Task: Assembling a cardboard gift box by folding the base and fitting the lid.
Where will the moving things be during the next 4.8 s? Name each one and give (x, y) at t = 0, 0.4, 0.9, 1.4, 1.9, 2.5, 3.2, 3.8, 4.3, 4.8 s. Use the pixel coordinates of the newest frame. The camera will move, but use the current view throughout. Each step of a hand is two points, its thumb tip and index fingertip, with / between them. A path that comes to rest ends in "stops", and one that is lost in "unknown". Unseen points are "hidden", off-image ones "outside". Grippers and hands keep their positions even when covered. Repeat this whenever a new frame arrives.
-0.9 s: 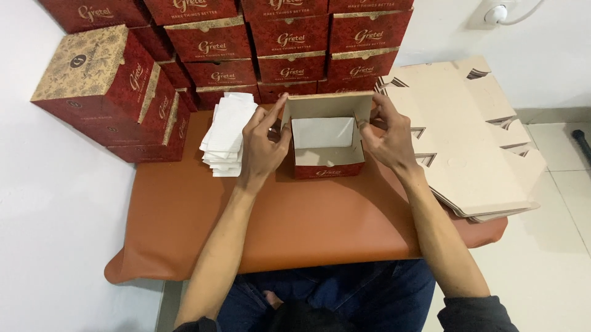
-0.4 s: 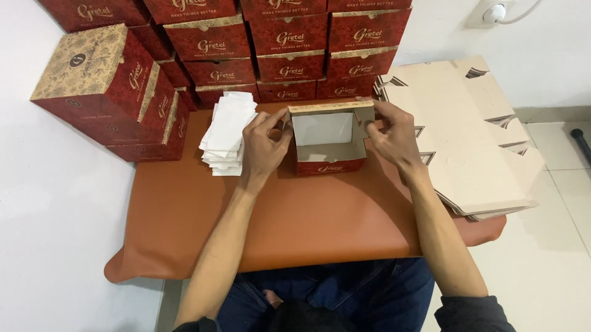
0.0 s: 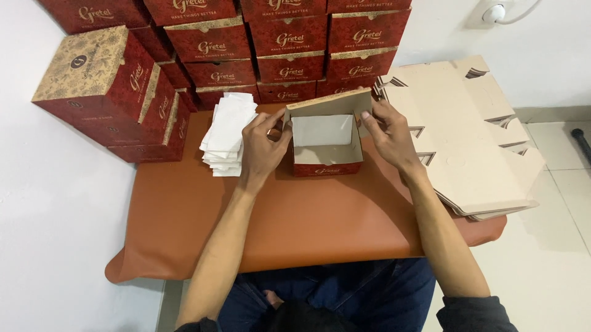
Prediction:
left hand: (289, 125)/(287, 108) (294, 126)/(288, 107) (295, 126)/(289, 111) (296, 130)/(293, 109) (296, 138)/(295, 114) (296, 134)/(295, 112) (294, 149)/(295, 120) (298, 137)/(305, 121) (309, 155)/(306, 127) (307, 156)/(306, 126)
right hand: (367, 116)/(359, 96) (364, 116)/(364, 89) (358, 124)/(363, 94) (359, 130)/(363, 99) (360, 134)/(360, 102) (359, 131)/(364, 101) (364, 146)/(361, 110) (356, 167)/(349, 115) (353, 163)/(345, 127) (353, 161)/(341, 134)

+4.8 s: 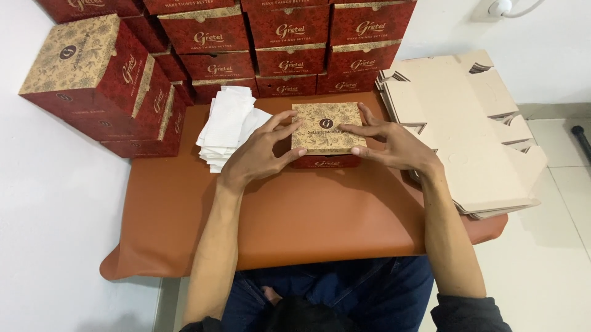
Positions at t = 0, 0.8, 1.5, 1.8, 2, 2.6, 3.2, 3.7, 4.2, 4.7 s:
red gift box with gold patterned lid: (327, 134) (327, 134) (329, 127) (328, 121) (326, 121) (321, 112) (321, 111) (321, 112) (323, 116) (323, 117)
left hand: (306, 151)/(306, 120) (306, 153)/(306, 122) (305, 156)/(304, 122) (305, 144)/(303, 121) (306, 144)/(300, 123) (301, 134)/(296, 121) stops
right hand: (353, 156)/(341, 129) (352, 157)/(341, 129) (365, 124)/(358, 103) (355, 132)/(368, 114) (361, 127)/(372, 114) (331, 150)/(347, 134) (316, 143)/(323, 131) (319, 142)/(325, 131) (338, 138)/(350, 143) (343, 138)/(350, 137)

